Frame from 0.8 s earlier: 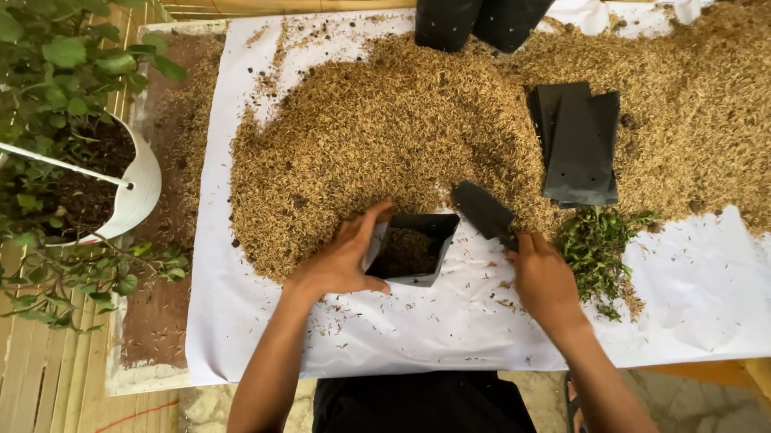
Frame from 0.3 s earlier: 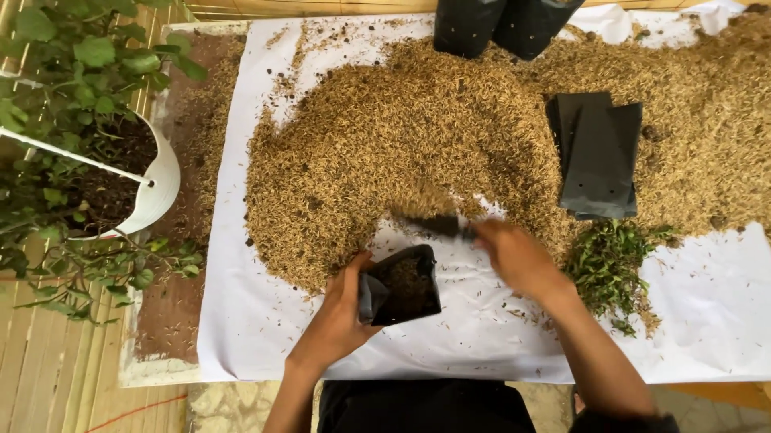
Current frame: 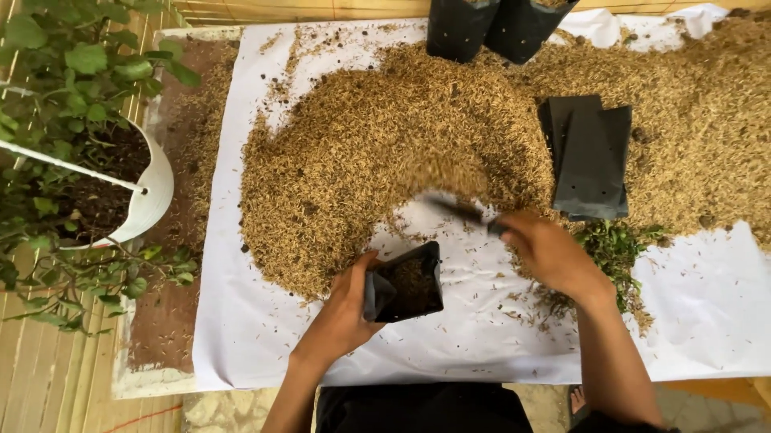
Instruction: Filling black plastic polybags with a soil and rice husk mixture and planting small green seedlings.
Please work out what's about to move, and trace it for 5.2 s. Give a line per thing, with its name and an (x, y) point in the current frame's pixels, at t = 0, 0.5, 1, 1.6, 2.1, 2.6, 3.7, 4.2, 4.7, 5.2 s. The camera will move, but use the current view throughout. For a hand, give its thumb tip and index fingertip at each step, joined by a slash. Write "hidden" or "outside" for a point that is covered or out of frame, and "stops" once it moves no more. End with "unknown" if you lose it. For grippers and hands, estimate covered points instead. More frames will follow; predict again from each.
open black polybag: (404, 284) (407, 284) (424, 240) (424, 246) (427, 240) (428, 238) (437, 237) (430, 229) (415, 240) (420, 239)
black garden trowel: (460, 210) (473, 172) (509, 222) (478, 184) (515, 188) (458, 223) (506, 154) (590, 167) (473, 205) (479, 219)
left hand: (388, 326)/(374, 252) (388, 326)/(376, 253) (411, 241)/(402, 229) (403, 243)/(389, 242) (398, 244)/(404, 207) (396, 249)/(400, 209) (410, 232)/(399, 246) (441, 257)/(403, 185) (423, 245)/(417, 208) (383, 238)/(399, 225)
right hand: (508, 235)/(491, 223) (517, 195)/(509, 195) (540, 263)/(541, 248) (510, 201)/(502, 186) (565, 208)/(551, 185) (512, 218)/(502, 191) (471, 231)/(502, 226) (514, 226)/(515, 201) (425, 239)/(428, 210) (463, 225)/(484, 221)

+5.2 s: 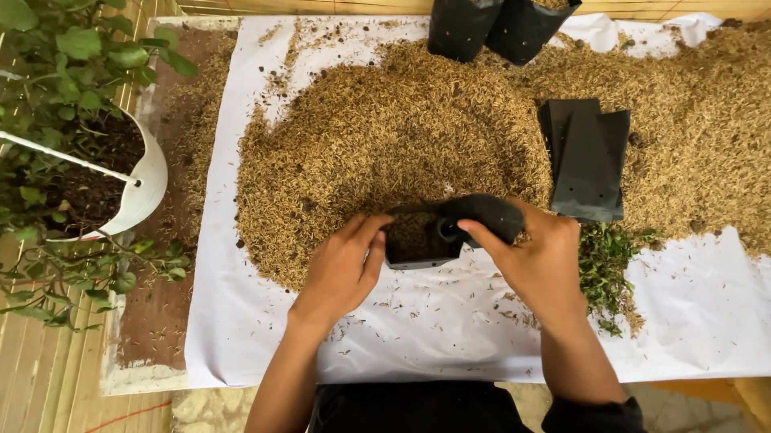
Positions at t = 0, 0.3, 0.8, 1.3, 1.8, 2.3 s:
black garden trowel: (478, 219) (453, 225) (430, 217) (478, 218) (471, 228) (435, 224)
left hand: (381, 235)/(397, 223) (365, 257)/(393, 239) (376, 245)/(392, 247) (422, 281)/(424, 259) (429, 278)/(431, 263) (381, 261)/(397, 248)
right hand: (462, 224)/(483, 220) (422, 225)/(442, 231) (418, 215)/(429, 217) (462, 216)/(470, 220) (457, 232)/(466, 235) (419, 221)/(426, 223)

